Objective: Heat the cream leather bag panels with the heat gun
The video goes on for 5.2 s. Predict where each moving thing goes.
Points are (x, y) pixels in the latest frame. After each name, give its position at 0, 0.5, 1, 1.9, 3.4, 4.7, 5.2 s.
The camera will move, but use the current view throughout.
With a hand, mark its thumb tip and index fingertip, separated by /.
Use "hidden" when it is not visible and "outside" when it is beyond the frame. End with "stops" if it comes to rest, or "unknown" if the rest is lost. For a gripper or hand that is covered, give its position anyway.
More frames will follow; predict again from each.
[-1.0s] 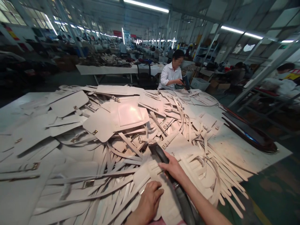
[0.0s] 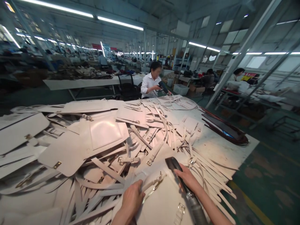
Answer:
black heat gun: (181, 180) (173, 175) (241, 197) (187, 199) (130, 211) (158, 221) outside
cream leather bag panel with straps: (162, 194) (157, 179) (152, 161) hidden (155, 200) (155, 203) (155, 203)
right hand: (174, 168)/(172, 164) (176, 177)/(175, 171) (242, 210)/(240, 197) (185, 200)/(182, 186) (126, 211)/(124, 194) outside/(158, 204) outside

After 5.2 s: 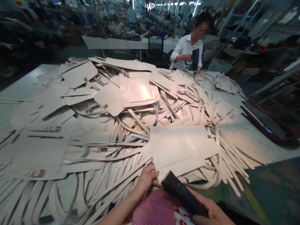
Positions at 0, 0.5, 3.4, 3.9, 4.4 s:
black heat gun: (184, 196) (179, 195) (211, 158) (260, 193) (224, 182)
cream leather bag panel with straps: (178, 150) (178, 150) (187, 139) (193, 137) (178, 151)
left hand: (162, 173)/(164, 171) (161, 171)/(161, 174) (178, 118)/(175, 118) (201, 157)/(198, 161) (172, 166)/(181, 168)
right hand: (194, 218)/(180, 185) (189, 221)/(175, 185) (213, 163)/(210, 150) (263, 196)/(257, 189) (227, 179)/(220, 172)

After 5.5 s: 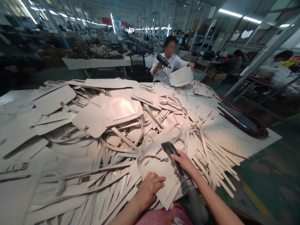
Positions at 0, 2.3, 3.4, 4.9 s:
black heat gun: (178, 164) (189, 174) (175, 167) (206, 185)
cream leather bag panel with straps: (159, 169) (115, 93) stops
cream leather bag panel with straps: hidden (156, 154) (159, 160) (158, 162)
left hand: (160, 188)/(165, 187) (132, 125)/(132, 118) (155, 177)/(158, 162) (150, 175)/(154, 178)
right hand: (172, 154)/(171, 151) (192, 182)/(190, 171) (171, 166)/(166, 155) (207, 189)/(202, 174)

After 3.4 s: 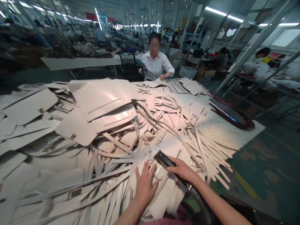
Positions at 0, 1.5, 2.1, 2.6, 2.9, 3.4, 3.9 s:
black heat gun: (173, 170) (205, 185) (202, 177) (201, 176) (190, 162) (170, 150) (169, 150)
cream leather bag panel with straps: (157, 164) (156, 165) (160, 163) (160, 163) (158, 166) (152, 164) (149, 165)
left hand: (154, 181)/(156, 166) (148, 181)/(152, 183) (174, 175)/(181, 166) (176, 179)/(179, 168) (176, 188)/(179, 171) (169, 187)/(174, 171) (125, 161)/(124, 155)
right hand: (169, 170)/(163, 158) (207, 190)/(201, 174) (199, 172)/(194, 161) (198, 173)/(194, 163) (184, 156)/(182, 148) (163, 141)/(161, 140) (165, 144)/(164, 139)

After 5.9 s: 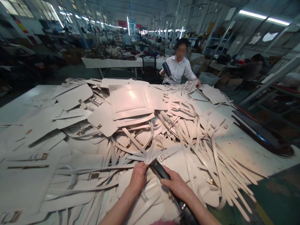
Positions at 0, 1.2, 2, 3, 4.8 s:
black heat gun: (166, 181) (226, 197) (193, 207) hidden hidden
cream leather bag panel with straps: (164, 178) (156, 138) (168, 163) (168, 167) (157, 165)
left hand: (143, 172)/(150, 168) (152, 144)/(150, 139) (162, 181)/(171, 173) (154, 151)/(154, 146) (176, 184)/(181, 165)
right hand: (164, 182)/(159, 167) (226, 198)/(226, 184) (197, 219)/(189, 193) unknown

